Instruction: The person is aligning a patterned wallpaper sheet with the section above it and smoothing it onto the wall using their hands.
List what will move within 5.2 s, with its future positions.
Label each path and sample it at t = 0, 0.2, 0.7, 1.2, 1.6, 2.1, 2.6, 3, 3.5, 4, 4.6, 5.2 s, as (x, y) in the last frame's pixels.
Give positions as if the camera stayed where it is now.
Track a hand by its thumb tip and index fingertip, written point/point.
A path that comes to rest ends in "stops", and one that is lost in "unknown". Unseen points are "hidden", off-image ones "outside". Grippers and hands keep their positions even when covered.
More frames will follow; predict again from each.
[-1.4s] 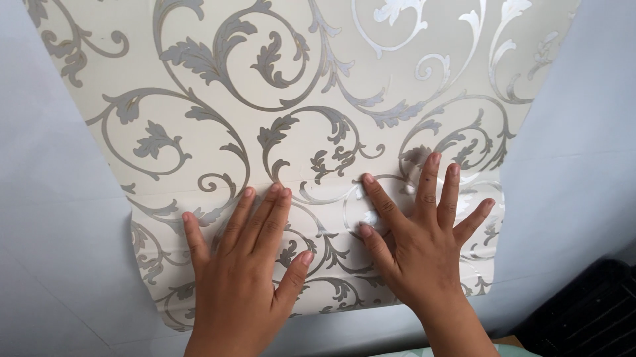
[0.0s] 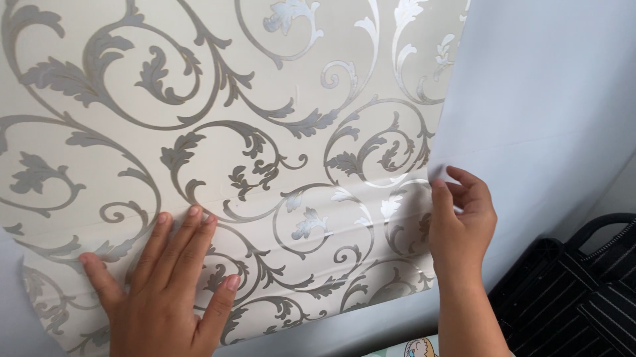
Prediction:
cream wallpaper sheet with silver scroll pattern: (243, 174) (241, 176) (240, 175) (242, 174) (243, 174) (251, 173) (255, 171) (257, 168) stops
left hand: (232, 277)/(212, 220) (233, 275)/(212, 221) (231, 275)/(211, 221) (231, 277)/(211, 221) (232, 279)/(213, 223) (223, 285)/(209, 233) outside/(9, 334) (9, 356)/(52, 324) outside/(64, 310) outside/(92, 289) (10, 345)/(99, 297) (26, 350)/(103, 303)
right hand: (442, 184)/(445, 171) (430, 181)/(435, 166) (430, 189)/(417, 171) (437, 187)/(426, 168) (430, 188)/(418, 166) (444, 189)/(434, 168) (462, 266)/(443, 251) (473, 223)/(439, 226) (495, 198)/(434, 208) (491, 216)/(419, 202) (483, 221)/(415, 209) (479, 230)/(412, 217)

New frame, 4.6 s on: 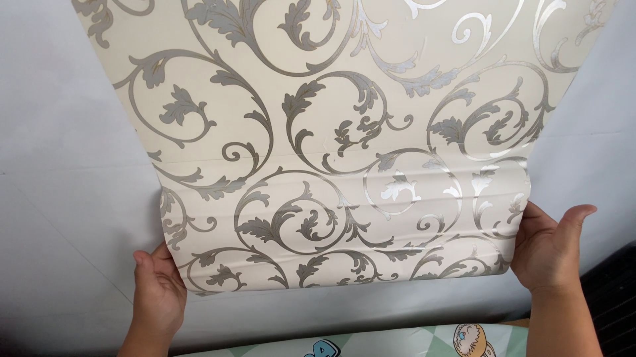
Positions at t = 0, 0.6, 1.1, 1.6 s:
left hand: (137, 253)/(193, 229) (147, 260)/(195, 235) (151, 260)/(197, 245) (154, 260)/(194, 242)
right hand: (596, 210)/(501, 191) (588, 219)/(495, 199) (563, 229)/(487, 214) (553, 235)/(484, 219)

